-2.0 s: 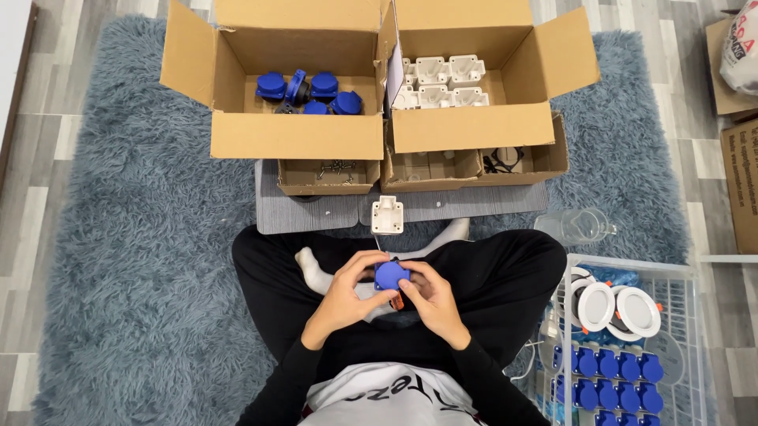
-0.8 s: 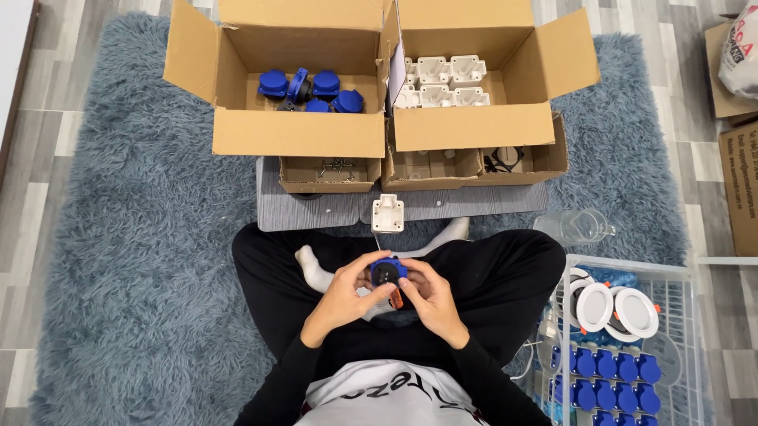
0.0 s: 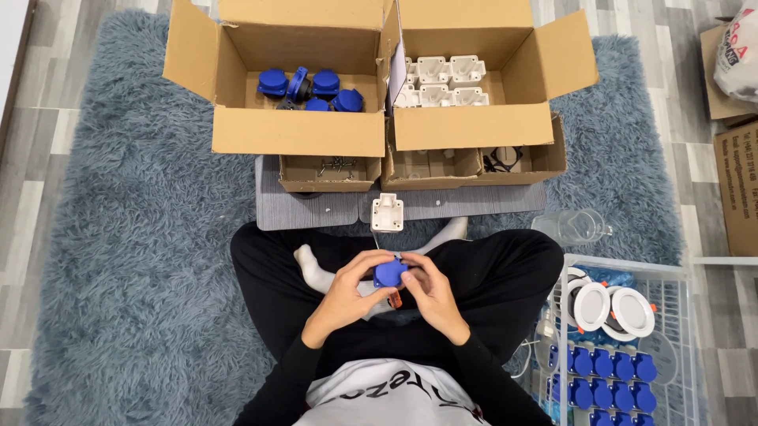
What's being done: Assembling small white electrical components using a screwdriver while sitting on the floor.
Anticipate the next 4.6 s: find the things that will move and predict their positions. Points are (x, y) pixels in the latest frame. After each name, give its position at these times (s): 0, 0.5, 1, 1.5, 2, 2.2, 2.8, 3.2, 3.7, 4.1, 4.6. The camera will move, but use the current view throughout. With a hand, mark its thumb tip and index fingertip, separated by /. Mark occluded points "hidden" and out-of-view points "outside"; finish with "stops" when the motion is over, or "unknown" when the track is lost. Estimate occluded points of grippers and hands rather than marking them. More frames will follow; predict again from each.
blue socket cap with black insert: (391, 273) (388, 271) (386, 274) (386, 273) (390, 270) (385, 273) (366, 258) (302, 103) (359, 88) stops
left hand: (396, 290)/(395, 258) (392, 279)/(395, 256) (395, 289)/(394, 253) (394, 288)/(392, 254) (390, 284)/(391, 257) (389, 287)/(389, 256) (359, 252)/(368, 243) (323, 116)/(308, 98) (337, 127)/(338, 124) (386, 223)/(367, 193) (395, 223)/(372, 186)
right hand: (406, 275)/(402, 257) (403, 276)/(400, 254) (402, 274)/(397, 258) (399, 280)/(395, 261) (399, 280)/(399, 254) (397, 282)/(396, 261) (410, 267)/(408, 250) (414, 267)/(412, 254) (420, 253)/(419, 239) (426, 210)/(435, 193) (437, 215)/(429, 209)

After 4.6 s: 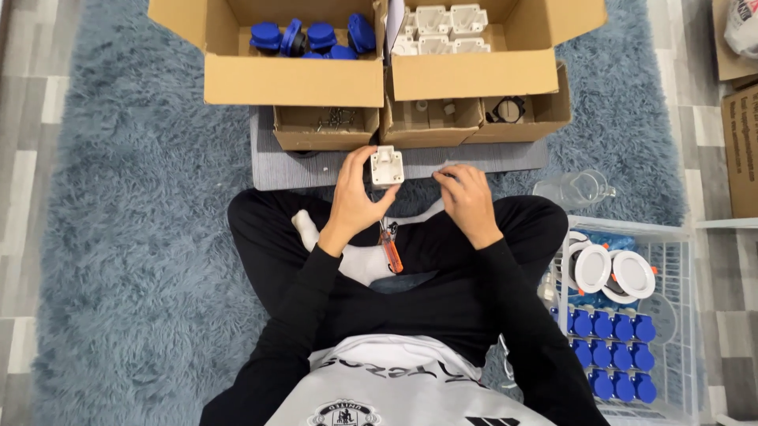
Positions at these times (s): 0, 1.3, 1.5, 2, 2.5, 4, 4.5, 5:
left hand: (398, 186)/(375, 146) (408, 195)/(393, 155) stops
right hand: (442, 179)/(434, 173) (402, 162)/(398, 161) (399, 162)/(397, 161) stops

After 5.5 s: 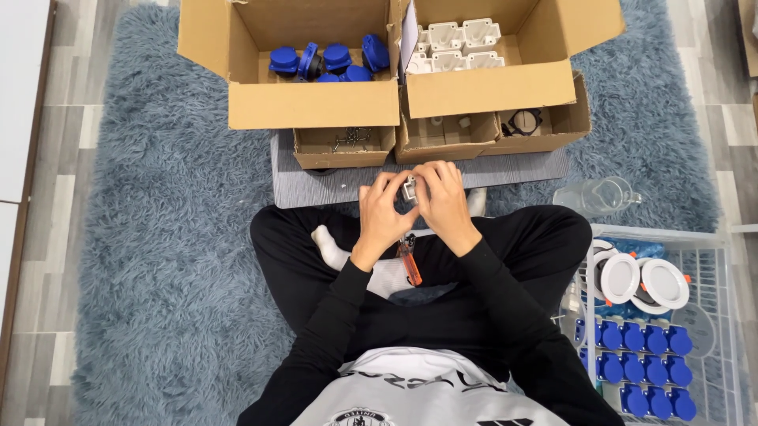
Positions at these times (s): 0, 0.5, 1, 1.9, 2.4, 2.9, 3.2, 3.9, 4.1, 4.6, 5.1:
right hand: (417, 175)/(411, 174) (418, 176)/(412, 175) (449, 177)/(448, 170) (444, 181)/(441, 175) (442, 179)/(439, 176) (442, 175)/(438, 171) (422, 176)/(417, 177) stops

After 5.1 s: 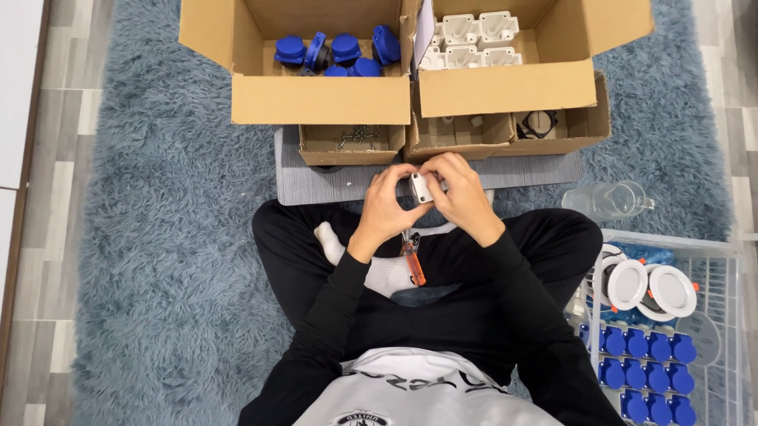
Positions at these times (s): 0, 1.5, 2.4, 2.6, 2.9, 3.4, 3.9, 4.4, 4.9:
white plastic socket housing: (423, 187) (423, 188) (423, 188) (424, 186) (424, 191) (427, 188) (419, 194) (419, 226) (417, 244)
left hand: (431, 205)/(415, 171) (429, 208)/(417, 173) (430, 207)/(417, 173) (431, 206)/(418, 171) (430, 212)/(412, 179) (433, 207)/(414, 177) (427, 211)/(407, 177) (425, 247)/(421, 214) (408, 253)/(406, 222)
right hand: (428, 173)/(422, 174) (430, 174)/(424, 175) (430, 173)/(424, 174) (430, 172)/(424, 173) (444, 181)/(439, 181) (444, 191)/(438, 192) (458, 180)/(452, 179) (446, 201)/(438, 190) (422, 263)/(422, 223)

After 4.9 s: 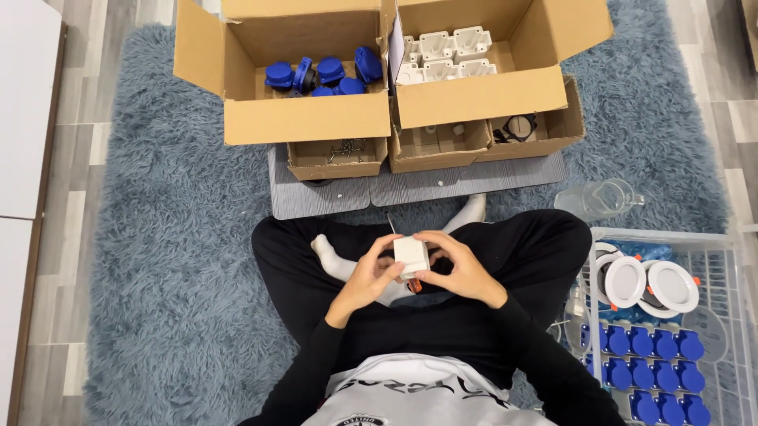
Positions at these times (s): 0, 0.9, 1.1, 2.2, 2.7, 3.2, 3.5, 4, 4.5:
white plastic socket housing: (411, 256) (422, 251) (419, 253) (422, 258) (432, 250) (433, 247) (421, 249) stops
left hand: (403, 265)/(401, 235) (396, 262)/(389, 236) (375, 339)/(378, 328) (367, 412)/(322, 425) (393, 326)/(361, 346) (395, 239)/(392, 236) (394, 240)/(407, 225) (419, 263)/(411, 227) (421, 265)/(418, 227)
right hand: (417, 274)/(415, 235) (426, 262)/(428, 229) (426, 265)/(428, 231) (426, 272)/(428, 237) (434, 266)/(440, 227) (434, 270)/(442, 228) (426, 274)/(422, 247) (427, 267)/(435, 218) (426, 267)/(429, 221)

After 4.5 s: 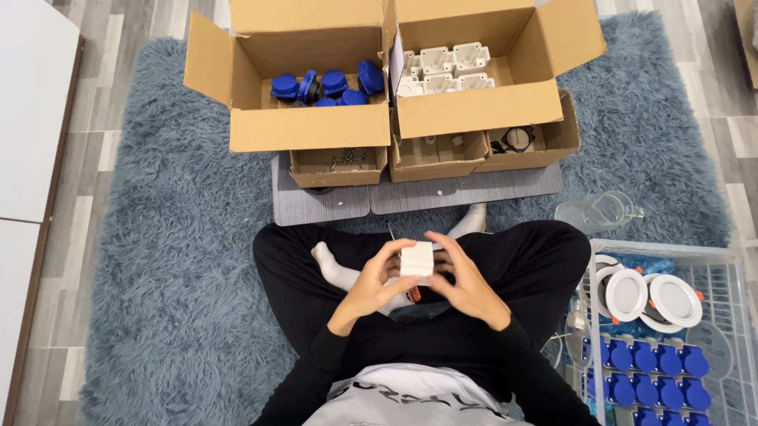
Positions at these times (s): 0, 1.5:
left hand: (419, 279)/(415, 242) (403, 270)/(405, 240)
right hand: (424, 282)/(426, 237) (417, 281)/(416, 248)

